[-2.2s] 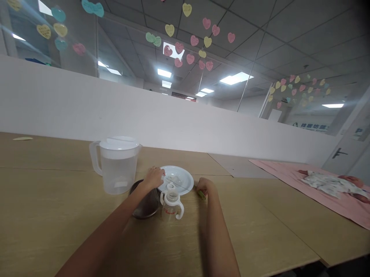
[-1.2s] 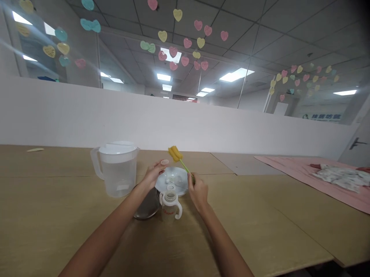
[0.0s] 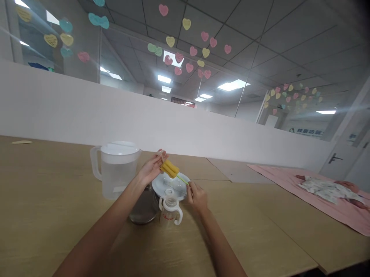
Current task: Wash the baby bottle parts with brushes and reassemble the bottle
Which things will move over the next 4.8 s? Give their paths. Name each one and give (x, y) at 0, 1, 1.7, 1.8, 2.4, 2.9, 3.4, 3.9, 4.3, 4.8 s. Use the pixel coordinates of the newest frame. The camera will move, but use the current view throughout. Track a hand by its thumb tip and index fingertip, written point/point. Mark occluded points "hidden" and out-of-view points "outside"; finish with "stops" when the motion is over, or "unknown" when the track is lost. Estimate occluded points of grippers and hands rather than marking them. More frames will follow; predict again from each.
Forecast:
yellow sponge brush with green handle: (177, 175) (183, 182) (186, 177) (187, 177) (191, 172) (192, 179) (193, 187) (191, 175) (189, 178) (190, 180)
weighted straw with clear disc top: (162, 159) (168, 168) (146, 199) (144, 202) (145, 208) stops
clear dome bottle cap: (176, 186) (176, 186) (176, 186) (176, 186) (176, 186) (179, 189) (180, 190) (181, 171) (180, 175) (181, 177)
left hand: (161, 156)/(161, 151) (167, 159)/(165, 155) (154, 177)/(151, 174) (153, 185)/(151, 183) (176, 187)/(176, 188) (178, 194)/(178, 188) (179, 194)/(177, 188) (179, 177)/(180, 167) (179, 168)/(178, 175) (179, 166)/(180, 174)
right hand: (188, 187)/(186, 187) (196, 190)/(197, 196) (197, 188)/(197, 194) (197, 187)/(197, 192) (199, 183)/(197, 180) (202, 179)/(202, 180) (208, 179)/(202, 185) (211, 178)/(207, 181) (208, 178)/(203, 181) (207, 178)/(202, 181)

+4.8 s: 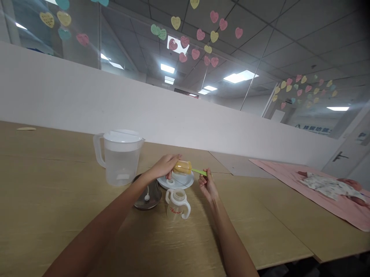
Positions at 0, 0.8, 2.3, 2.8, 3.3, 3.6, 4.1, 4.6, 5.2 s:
yellow sponge brush with green handle: (191, 170) (191, 163) (192, 174) (190, 174) (193, 172) (191, 172) (196, 163) (197, 160) (194, 163)
clear dome bottle cap: (183, 167) (165, 154) hidden hidden hidden hidden hidden (144, 185) (144, 185)
clear silicone nipple: (170, 174) (170, 174) (170, 174) (172, 173) (173, 173) (174, 166) (173, 160) stops
left hand: (182, 156)/(182, 164) (165, 158)/(165, 146) (146, 179)/(151, 174) (177, 177)/(172, 182) (176, 175)/(174, 175) (173, 170)/(177, 165) (171, 162)/(175, 158) (174, 162)/(172, 158) (175, 164)/(171, 160)

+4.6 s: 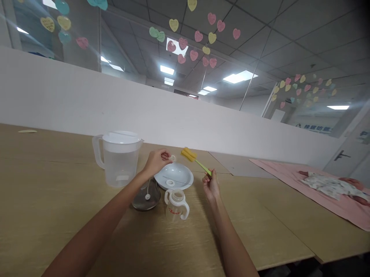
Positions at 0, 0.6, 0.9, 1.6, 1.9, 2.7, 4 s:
yellow sponge brush with green handle: (196, 161) (194, 163) (196, 164) (193, 180) (190, 178) (184, 174) (190, 169)
clear silicone nipple: (173, 158) (173, 160) (159, 165) (139, 195) stops
white screw collar ring: (170, 182) (170, 182) (170, 182) (170, 182) (170, 182) (163, 170) (176, 164)
left hand: (173, 162)/(170, 159) (174, 164)/(170, 161) (155, 172)/(158, 169) (143, 182)/(147, 181) (159, 176)/(163, 177) (163, 175)/(167, 167) (175, 172)/(177, 159)
right hand: (214, 168)/(209, 171) (212, 168)/(207, 170) (214, 170)/(210, 172) (219, 170)/(210, 175) (204, 170)/(197, 176) (208, 169)/(200, 173) (210, 169)/(204, 173)

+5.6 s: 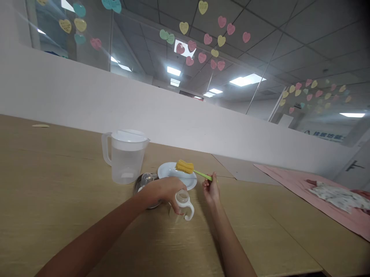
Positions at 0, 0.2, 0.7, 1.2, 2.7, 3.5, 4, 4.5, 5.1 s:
yellow sponge brush with green handle: (194, 171) (196, 170) (198, 169) (194, 172) hidden hidden (196, 194) stops
clear baby bottle with white handles: (181, 206) (181, 206) (172, 164) (170, 168) (187, 199) (180, 198) stops
thin wire straw brush: hidden (181, 177) (181, 177) (181, 177) (181, 177) (181, 177) (181, 177) (177, 171) (180, 164)
left hand: (183, 215)/(182, 201) (181, 213)/(181, 199) (179, 173)/(180, 159) (174, 172)/(178, 167) (191, 205)/(195, 183) (176, 190)/(180, 165) (157, 178)/(156, 179) (154, 179)/(156, 177) (157, 174)/(155, 173)

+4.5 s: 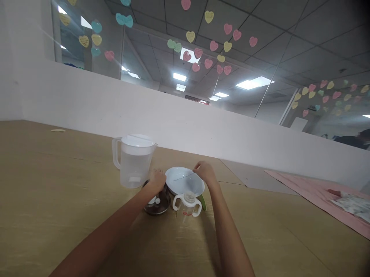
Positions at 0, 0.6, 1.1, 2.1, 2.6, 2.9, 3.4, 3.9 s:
weighted straw with clear disc top: (158, 196) (160, 193) (182, 161) (189, 166) (188, 166) (187, 164) (191, 163) (191, 158)
thin wire straw brush: (185, 176) (185, 170) (224, 152) (213, 154) (211, 155) (210, 155) (196, 154) (193, 152)
left hand: (161, 183)/(163, 182) (164, 179)/(163, 177) (176, 162)/(177, 160) (187, 162)/(189, 161) (187, 162)/(188, 163) (188, 161)/(189, 161) (194, 162)/(195, 165) (191, 156)/(193, 157)
right hand: (195, 172)/(195, 171) (188, 165)/(187, 168) (237, 142)/(221, 151) (221, 145)/(212, 155) (216, 145)/(210, 157) (212, 145)/(207, 157) (195, 152)/(189, 160) (190, 152)/(183, 146)

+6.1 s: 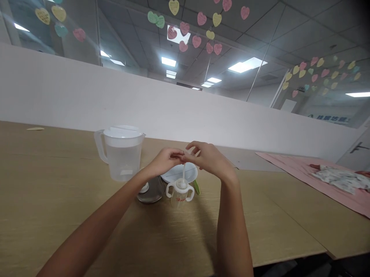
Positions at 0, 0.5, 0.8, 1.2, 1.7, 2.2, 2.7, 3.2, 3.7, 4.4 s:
weighted straw with clear disc top: (184, 168) (185, 168) (183, 172) (180, 190) (176, 194) (176, 194) (176, 194) (179, 184) hidden hidden
clear silicone nipple: hidden hidden hidden hidden hidden hidden (189, 149) (177, 158) (173, 172) (181, 175)
white screw collar ring: (144, 187) (144, 187) (144, 187) (141, 187) (159, 160) (178, 151) (187, 152) (177, 161) (172, 179) (178, 183)
left hand: (187, 161)/(190, 161) (189, 164)/(191, 164) (178, 169)/(180, 170) (152, 179)/(149, 178) (160, 153)/(159, 159) (184, 161)/(188, 164) (187, 158)/(189, 148) (185, 196)/(174, 175) (181, 195)/(173, 179) (182, 195)/(174, 178)
right hand: (182, 157)/(185, 153) (183, 158)/(187, 157) (180, 167)/(185, 164) (175, 179)/(178, 170) (156, 166)/(157, 153) (175, 155)/(173, 152) (181, 146)/(182, 146) (171, 155)/(173, 164) (168, 174)/(168, 176) (183, 178)/(176, 178)

